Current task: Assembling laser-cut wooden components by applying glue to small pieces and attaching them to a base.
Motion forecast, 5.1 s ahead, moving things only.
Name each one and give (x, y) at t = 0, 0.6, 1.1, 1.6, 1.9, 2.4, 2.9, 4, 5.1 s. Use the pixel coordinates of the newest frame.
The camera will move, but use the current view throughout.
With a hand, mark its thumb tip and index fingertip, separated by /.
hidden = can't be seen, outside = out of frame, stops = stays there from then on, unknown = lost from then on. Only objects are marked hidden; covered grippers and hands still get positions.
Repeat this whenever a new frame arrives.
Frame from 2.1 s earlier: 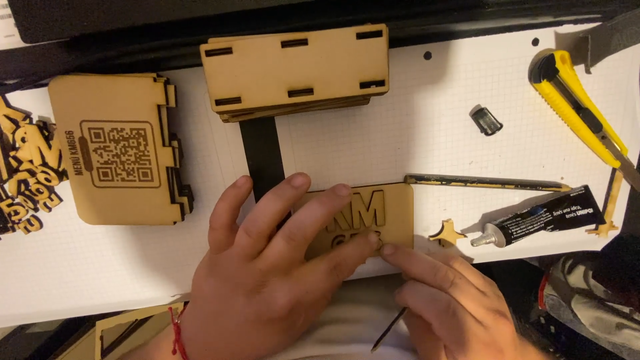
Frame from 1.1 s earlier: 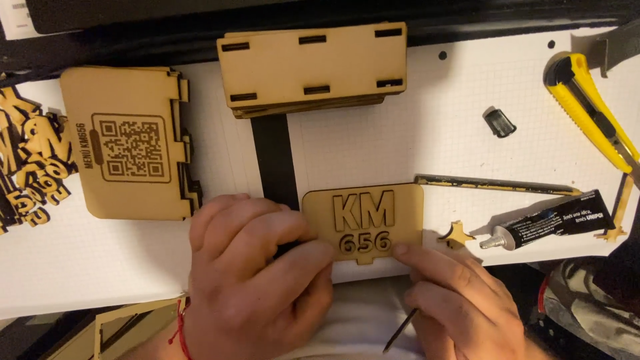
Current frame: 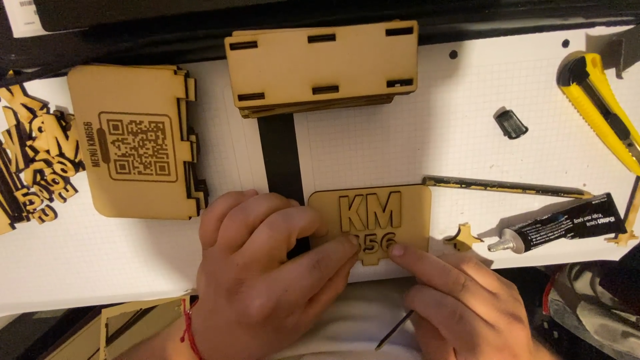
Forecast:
wooden plaque with KM 656 lettering: (370, 222) (369, 222) (369, 222) (369, 222) (369, 223) (370, 222) (373, 238) (381, 244) (369, 304)
thin dark applicator stick: (397, 327) (398, 328) (398, 327) (404, 334) (389, 327) (396, 331) hidden outside (498, 246)
left hand: (353, 245)/(353, 248) (357, 241)/(348, 250) (358, 242)/(348, 250) (337, 247)/(344, 249) (317, 267)/(350, 264) (325, 261)/(347, 260) (317, 278)/(336, 270) (335, 292)/(330, 285) (310, 319)/(327, 281)
right hand: (426, 293)/(408, 301) (421, 293)/(410, 304) (421, 295)/(410, 302) (430, 298)/(410, 306) (420, 297)/(407, 305) (415, 299)/(405, 306) (517, 298)/(492, 273) outside (482, 323)/(482, 240)

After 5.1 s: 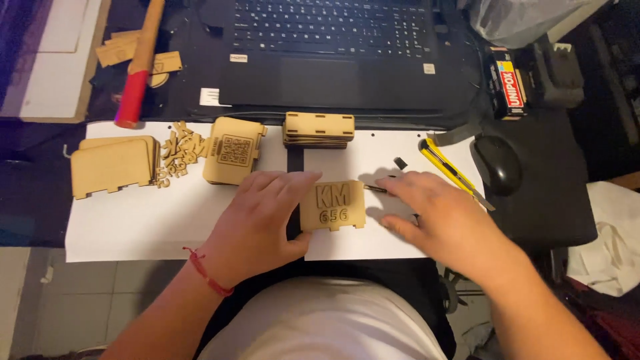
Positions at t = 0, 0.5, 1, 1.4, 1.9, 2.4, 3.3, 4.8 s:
wooden plaque with KM 656 lettering: (332, 205) (424, 168) (462, 181) (472, 192) (471, 196) (468, 185) (492, 184) (489, 198)
left hand: (304, 230)/(317, 178) (392, 198)/(402, 128) (402, 202)/(443, 161) (425, 231)/(462, 173) (429, 234)/(461, 186) (424, 197)/(419, 233) (439, 193)/(428, 228) (436, 209)/(424, 244)
right hand: (381, 221)/(376, 182) (451, 187)/(445, 197) (495, 221)/(542, 156) (419, 258)/(472, 196) (540, 213)/(509, 189) (522, 207)/(503, 219) (510, 175)/(506, 161) (518, 196)/(497, 162)

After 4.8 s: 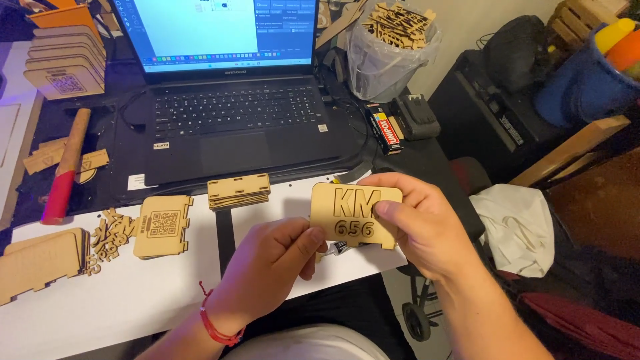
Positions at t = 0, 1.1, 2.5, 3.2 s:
wooden plaque with KM 656 lettering: (356, 214) (354, 217) (357, 219) (350, 228)
left hand: (318, 230)/(319, 261) (317, 234)/(317, 263) (321, 235)/(321, 261) (334, 218)/(291, 235)
right hand: (376, 208)/(359, 187) (369, 214)/(358, 190) (363, 206)/(368, 189) (358, 219)/(360, 197)

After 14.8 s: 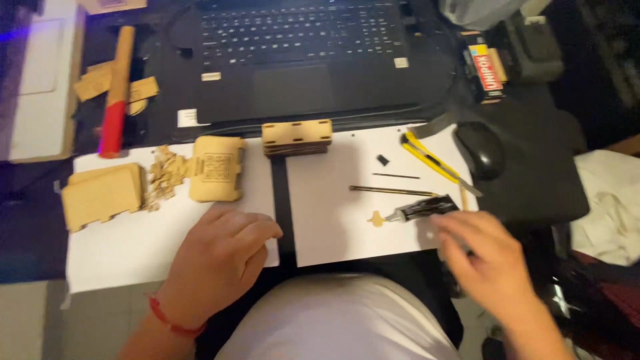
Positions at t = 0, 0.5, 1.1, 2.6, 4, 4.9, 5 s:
blank wooden plaque with tabs: (101, 198) (101, 198) (99, 199) (320, 205) (329, 206) stops
left hand: (256, 238)/(275, 234) (114, 226)/(107, 208) (108, 233)/(96, 177) (310, 240)/(302, 176) (314, 239)/(304, 177) (318, 232)/(317, 190) (336, 240)/(335, 213)

